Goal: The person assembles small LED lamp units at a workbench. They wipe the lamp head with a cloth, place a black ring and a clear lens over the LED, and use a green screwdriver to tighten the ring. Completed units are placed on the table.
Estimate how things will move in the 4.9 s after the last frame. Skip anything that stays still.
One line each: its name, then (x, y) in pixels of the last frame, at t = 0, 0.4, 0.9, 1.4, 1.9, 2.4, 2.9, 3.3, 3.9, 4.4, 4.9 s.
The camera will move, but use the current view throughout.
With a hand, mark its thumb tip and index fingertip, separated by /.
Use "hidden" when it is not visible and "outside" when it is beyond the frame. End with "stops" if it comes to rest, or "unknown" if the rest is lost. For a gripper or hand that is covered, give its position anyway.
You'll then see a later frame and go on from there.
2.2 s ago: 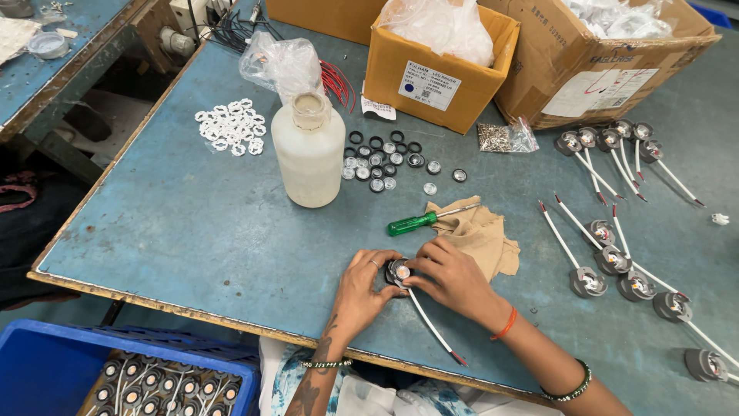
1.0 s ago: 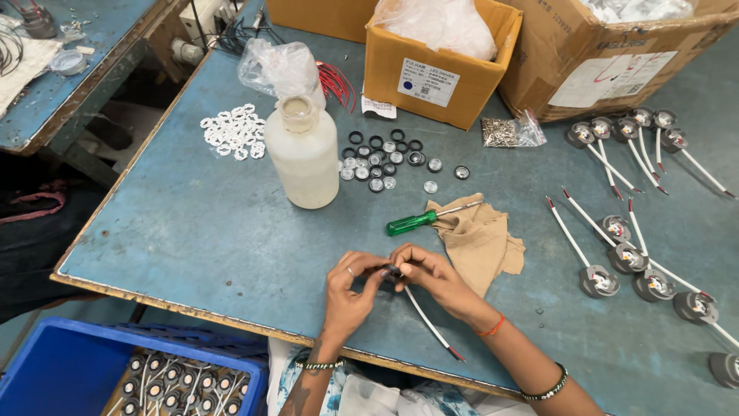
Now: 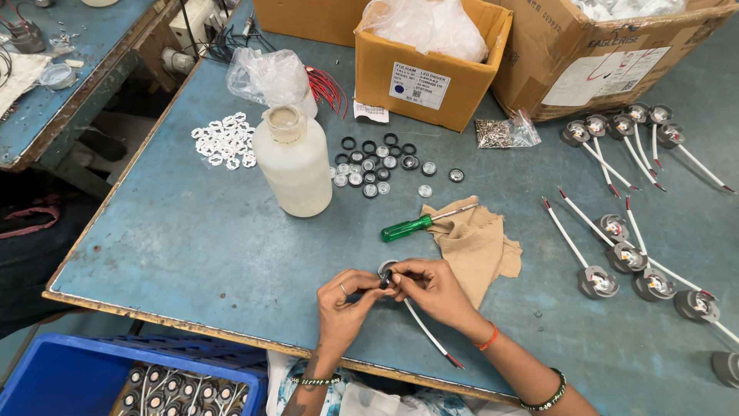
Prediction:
grey LED lamp unit with white cable: (388, 270) (388, 270) (388, 270) (388, 270) (388, 270) (388, 270) (388, 270) (388, 270) (387, 287) (389, 281) (393, 279)
black plastic ring: (386, 278) (382, 273) (379, 270) (376, 271) (400, 266) (385, 269) (385, 282) (401, 269) (433, 250) (432, 263) (430, 261)
left hand: (383, 287)/(378, 283) (377, 282)/(376, 282) (376, 279)/(375, 278) (375, 275)/(373, 272) (386, 284)/(379, 283) (386, 277)/(378, 274) (380, 276)/(380, 273) (384, 282)/(380, 278) (378, 293)/(369, 265) (397, 302)/(380, 257) (398, 297)/(388, 257)
right hand: (397, 278)/(386, 272) (397, 276)/(388, 270) (397, 278)/(388, 273) (403, 277)/(396, 276) (410, 259)/(406, 254) (411, 262)/(406, 251) (408, 267)/(400, 251) (408, 276)/(398, 254) (422, 242)/(420, 221) (432, 277)/(430, 254) (430, 275)/(427, 252)

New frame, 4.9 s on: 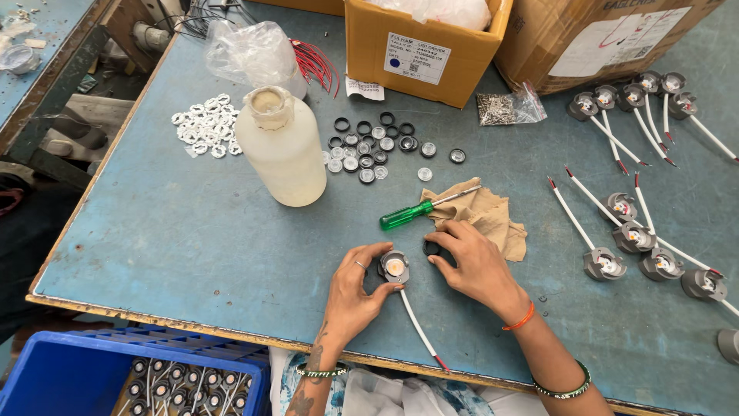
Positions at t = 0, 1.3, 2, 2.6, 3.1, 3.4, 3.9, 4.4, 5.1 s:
grey LED lamp unit with white cable: (394, 267) (371, 266) stops
clear round lens: (395, 267) (423, 296) stops
green-handled screwdriver: (423, 208) (423, 208) (436, 189) (410, 232) (405, 232) (410, 237) (417, 239) (415, 241) (399, 236)
left hand: (399, 285)/(388, 245) (375, 283)/(361, 243) (369, 282)/(366, 244) (370, 284)/(362, 245) stops
right hand: (432, 261)/(428, 238) (418, 258)/(406, 246) (427, 202)/(438, 178) (399, 236)/(418, 200) (397, 242)/(400, 215) (394, 238)/(408, 216) (406, 243)/(407, 234) (402, 243)/(404, 238) (374, 229)/(392, 233)

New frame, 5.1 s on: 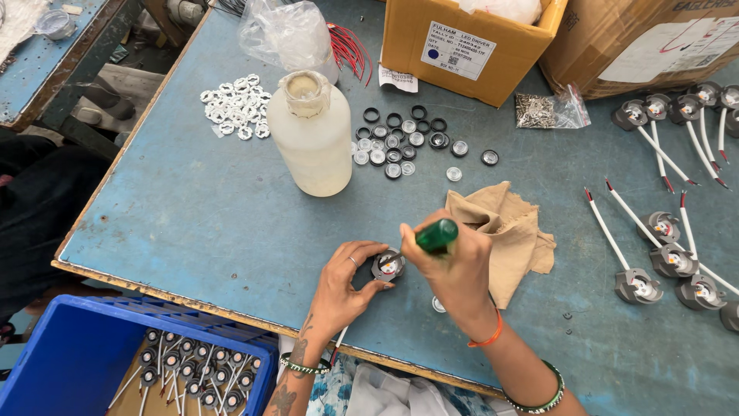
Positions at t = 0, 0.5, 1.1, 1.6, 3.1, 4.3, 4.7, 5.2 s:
green-handled screwdriver: (427, 242) (459, 251) (450, 259) (440, 262) (444, 265) (420, 253) (447, 264) (452, 269)
right hand: (403, 232)/(420, 238) (453, 245)/(454, 240) (443, 256)/(446, 250) (428, 262)/(431, 253) (433, 277)/(438, 275) (402, 272)/(403, 263) (432, 273)/(435, 275) (435, 288)/(442, 288)

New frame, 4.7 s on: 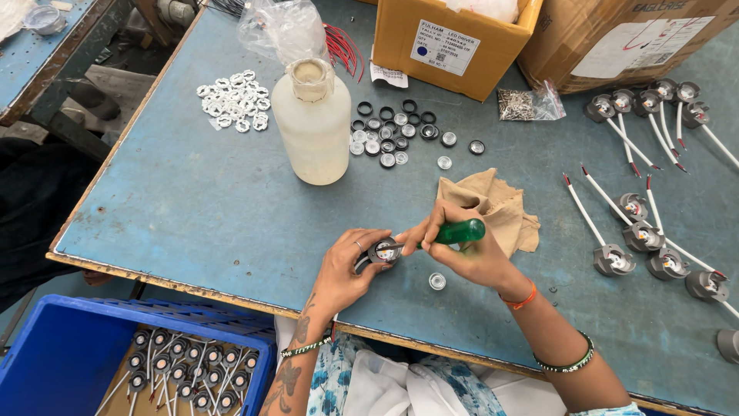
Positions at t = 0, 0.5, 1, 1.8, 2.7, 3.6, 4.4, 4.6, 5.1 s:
green-handled screwdriver: (441, 236) (446, 239) (426, 231) (440, 233) (420, 211) (436, 238) (457, 178) (467, 180) (470, 174)
left hand: (387, 265)/(387, 233) (383, 265)/(389, 233) (379, 266)/(386, 231) (389, 266)/(384, 233) (387, 266)/(384, 230) (386, 267)/(383, 231) (383, 270)/(386, 223) (392, 276)/(385, 232) (396, 279)/(383, 230)
right hand: (427, 244)/(430, 244) (430, 257)/(437, 255) (417, 248)/(422, 249) (429, 242)/(431, 241) (402, 211)/(406, 208) (421, 229)/(427, 229) (463, 178)/(454, 166) (471, 197)/(460, 168) (432, 288)/(426, 270)

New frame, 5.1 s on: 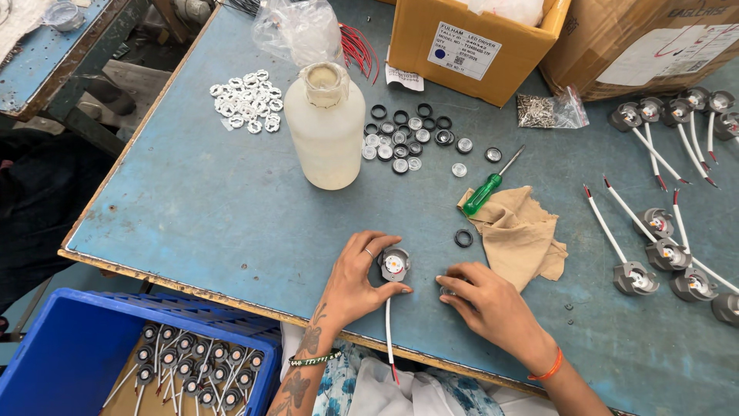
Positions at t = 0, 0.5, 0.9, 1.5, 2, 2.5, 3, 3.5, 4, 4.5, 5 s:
clear round lens: (446, 290) (402, 263) (396, 265) (396, 268) (393, 263) (392, 263) (395, 261) stops
left hand: (407, 291)/(396, 239) (409, 286)/(396, 235) (407, 290)/(396, 238) (389, 293)/(402, 245) (397, 283)/(397, 241) (396, 281)/(396, 241) (398, 280)/(396, 240) (396, 283)/(396, 241) (397, 281)/(394, 238) (402, 286)/(394, 245) (409, 284)/(399, 247)
right hand: (445, 301)/(439, 281) (413, 265)/(406, 254) (401, 264)/(394, 258) (459, 246)/(452, 231) (404, 268)/(403, 257) (401, 275)/(390, 261) (410, 272)/(421, 261) (462, 248)/(470, 236) (476, 243)/(481, 230) (516, 235)/(526, 215) (457, 267)/(476, 270)

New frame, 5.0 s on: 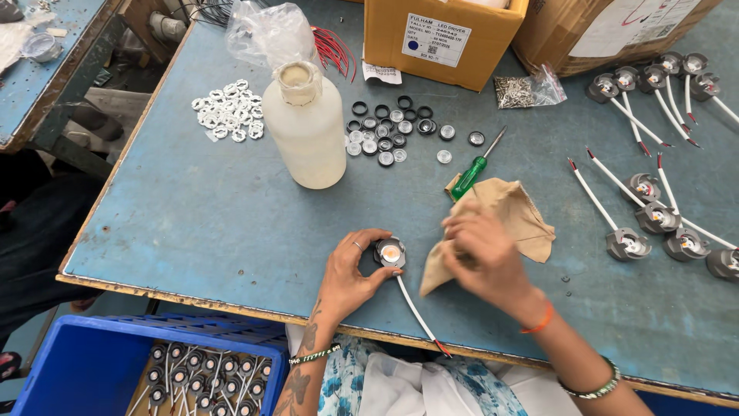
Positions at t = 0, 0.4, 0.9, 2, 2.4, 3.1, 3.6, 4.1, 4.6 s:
black plastic ring: (450, 222) (450, 222) (450, 222) (444, 245) (442, 254) (426, 260) (427, 260) (403, 253) (391, 249)
beige cloth: (499, 222) (477, 228) (487, 227) (507, 207) stops
left hand: (400, 272)/(387, 237) (394, 271)/(385, 237) (397, 272)/(389, 242) (404, 279)/(385, 238) (400, 280)/(386, 237) (393, 279)/(387, 235) (392, 276)/(384, 226) (394, 276)/(383, 220) (391, 273)/(381, 219)
right hand: (444, 249)/(463, 250) (411, 268)/(394, 256) (456, 262)/(445, 252) (465, 232)/(452, 215) (457, 229)/(448, 222) (430, 274)/(434, 259) (429, 274)/(421, 252) (408, 268)/(398, 245) (398, 263)/(390, 250)

